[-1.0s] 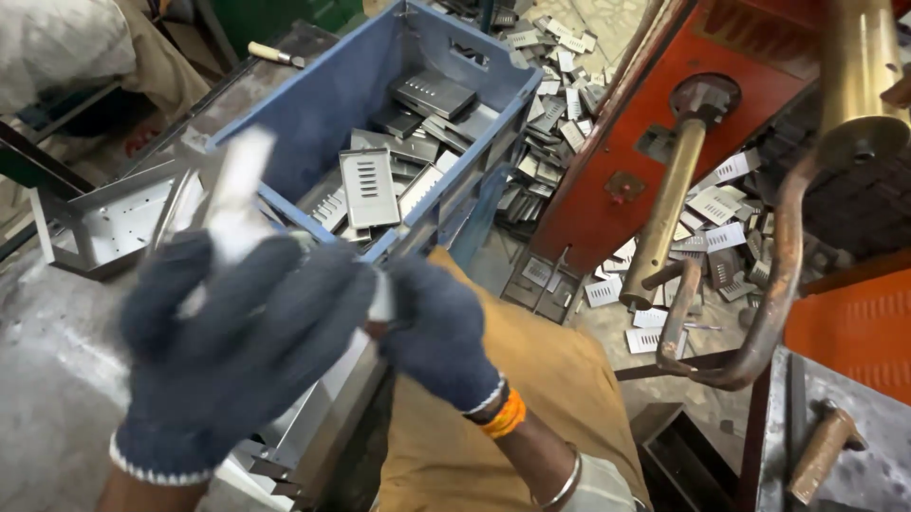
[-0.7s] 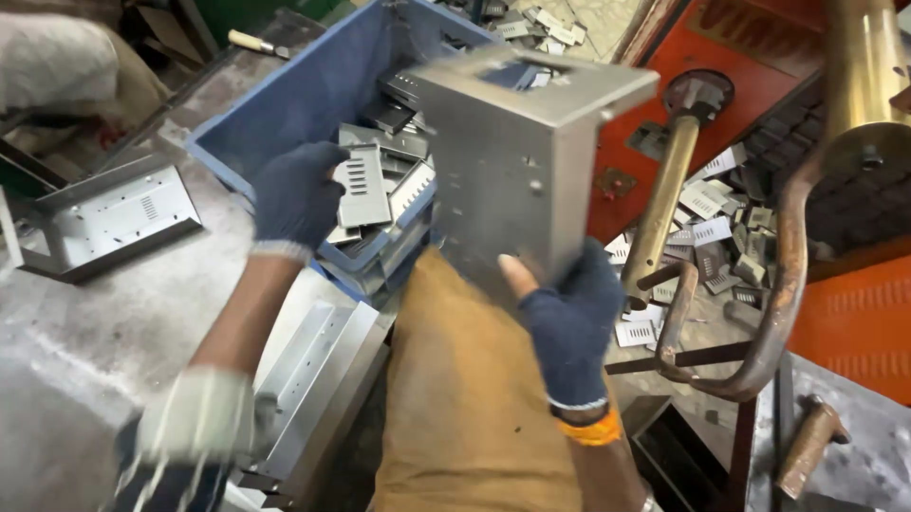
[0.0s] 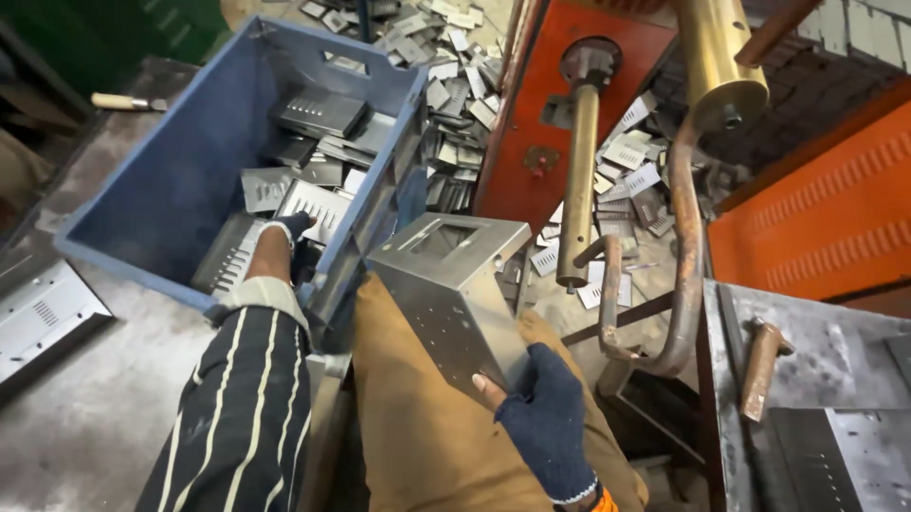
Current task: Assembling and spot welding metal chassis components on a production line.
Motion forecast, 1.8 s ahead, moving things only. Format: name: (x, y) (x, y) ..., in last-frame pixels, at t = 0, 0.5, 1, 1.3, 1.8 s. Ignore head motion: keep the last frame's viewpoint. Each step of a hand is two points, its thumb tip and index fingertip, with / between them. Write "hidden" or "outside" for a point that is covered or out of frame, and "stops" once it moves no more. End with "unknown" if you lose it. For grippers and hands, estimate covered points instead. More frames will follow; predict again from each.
folded sheet metal chassis: (458, 299) (465, 267) outside (776, 374) (744, 390)
small vented metal plate: (313, 212) (282, 167) (437, 378) (561, 413) (617, 419)
left hand: (321, 223)/(314, 248) (258, 179)/(249, 164) (383, 310)/(427, 285) (509, 366)/(565, 363) (570, 380)/(590, 377)
right hand: (478, 380)/(524, 389) (484, 360)/(529, 361) (898, 423)/(870, 376) (808, 433)/(778, 389) (735, 469)/(724, 417)

